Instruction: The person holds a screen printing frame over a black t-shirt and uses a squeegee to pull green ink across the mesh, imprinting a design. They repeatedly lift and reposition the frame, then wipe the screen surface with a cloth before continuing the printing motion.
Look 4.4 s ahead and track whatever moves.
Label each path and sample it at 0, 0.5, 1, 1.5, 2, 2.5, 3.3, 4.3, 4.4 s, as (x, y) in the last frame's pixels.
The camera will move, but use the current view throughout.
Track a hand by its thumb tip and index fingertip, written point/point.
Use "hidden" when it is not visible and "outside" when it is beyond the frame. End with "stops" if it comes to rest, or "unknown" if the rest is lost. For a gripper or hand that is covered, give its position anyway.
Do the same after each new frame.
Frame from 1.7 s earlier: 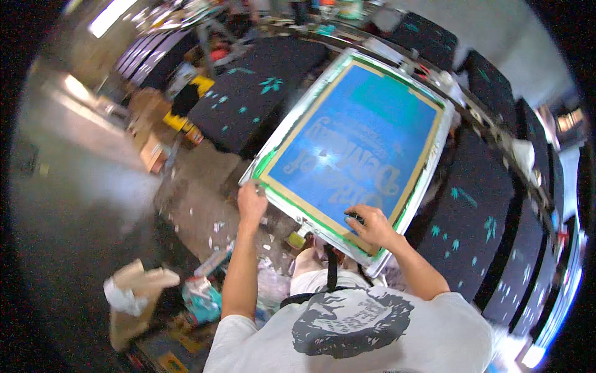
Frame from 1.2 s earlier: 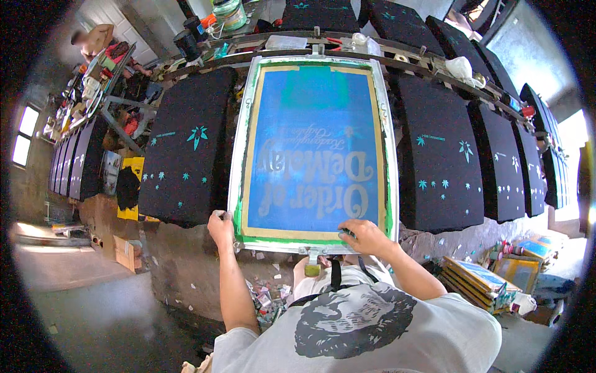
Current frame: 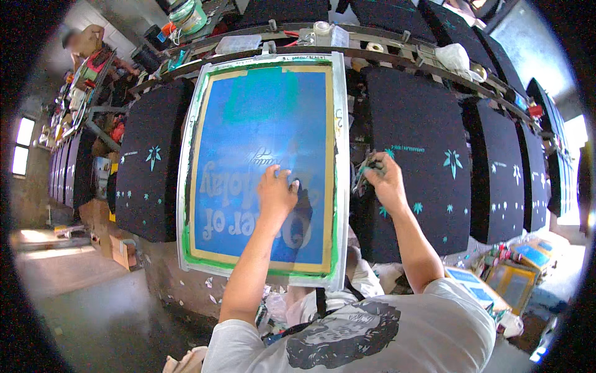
aluminium screen printing frame with blue mesh: (264, 159) (264, 159) (264, 159) (264, 159) (264, 159) (264, 159) (274, 169) (414, 176) (413, 175)
small green-stained metal hand tool: (371, 166) (380, 89) (360, 53) (365, 71) (377, 129) (361, 227) (369, 245) (481, 236) (482, 234)
left hand: (294, 184)/(287, 173) (315, 174)/(306, 162) (324, 158)/(319, 148) (335, 198)/(331, 189) (326, 229)/(323, 220) (204, 237)/(201, 233) (182, 231)/(188, 240) (340, 237)/(341, 253) (343, 235)/(344, 248)
right hand: (365, 172)/(369, 159) (386, 83)/(390, 76) (362, 48)/(367, 47) (372, 63)/(371, 63) (383, 112)/(377, 112) (363, 221)/(359, 217) (360, 247)/(373, 239) (478, 233)/(478, 239) (478, 231)/(478, 236)

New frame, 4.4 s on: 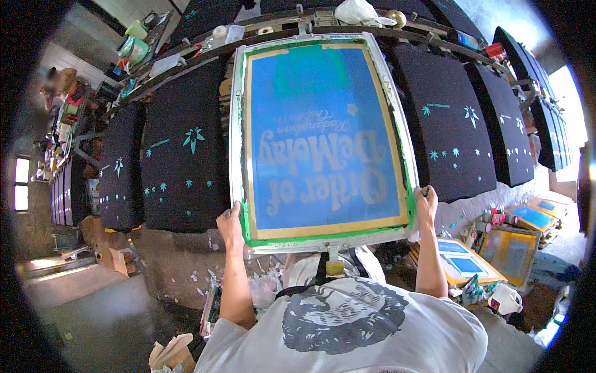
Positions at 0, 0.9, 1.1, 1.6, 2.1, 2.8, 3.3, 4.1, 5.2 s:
small green-stained metal hand tool: (425, 192) (417, 187) (418, 187) (418, 187) (417, 182) stops
left hand: (235, 202)/(239, 214) (238, 196)/(242, 205) (239, 195)/(243, 200) (240, 193)/(242, 195) (238, 190)/(244, 189) (238, 186)/(246, 189) stops
right hand: (417, 188)/(421, 195) (412, 185)/(415, 190) (413, 186)/(417, 191) (412, 186)/(415, 190) (412, 182)/(414, 186) (410, 180)/(413, 187) stops

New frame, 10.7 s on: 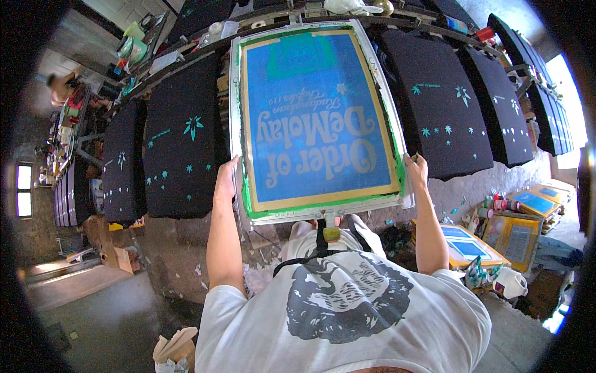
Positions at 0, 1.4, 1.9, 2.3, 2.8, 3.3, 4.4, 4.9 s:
aluminium screen printing frame with blue mesh: (316, 114) (309, 133) (314, 120) (312, 115) (310, 112) (310, 108) (309, 110) (291, 102)
small green-stained metal hand tool: (414, 159) (405, 137) (406, 125) (405, 122) (405, 126) (406, 129) hidden (402, 108)
left hand: (237, 156)/(244, 159) (245, 170)/(242, 172) (244, 154)/(244, 158) (240, 151)/(241, 155) (238, 153)/(240, 153) (236, 155)/(238, 153) (238, 154)/(241, 152) (233, 158)/(232, 155)
right hand: (406, 155)/(410, 163) (399, 133)/(405, 140) (398, 123)/(405, 129) (397, 119)/(403, 126) (396, 124)/(400, 130) (396, 128)/(400, 134) (399, 127)/(402, 131) (393, 108)/(399, 113)

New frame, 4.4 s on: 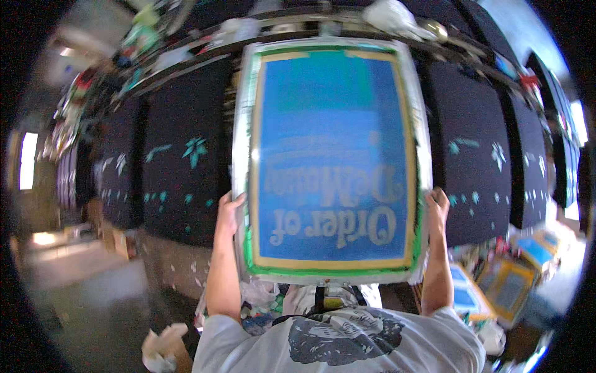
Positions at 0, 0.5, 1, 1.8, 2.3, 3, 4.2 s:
aluminium screen printing frame with blue mesh: (332, 157) (313, 146) (301, 183) (303, 162) (288, 153) (291, 149) (290, 146)
small green-stained metal hand tool: hidden (435, 170) (407, 155) (402, 154) (385, 168) (384, 175) (386, 176)
left hand: (244, 195)/(247, 189) (237, 204)/(237, 195) (249, 263)/(245, 257) (230, 228)/(228, 225) (207, 191)/(207, 191) (211, 169)/(214, 168) (210, 173)/(213, 170)
right hand: (427, 192)/(429, 196) (426, 167)/(430, 175) (397, 156)/(404, 160) (395, 154)/(401, 160) (377, 166)/(383, 172) (377, 171)/(383, 178) (377, 175)/(380, 178)

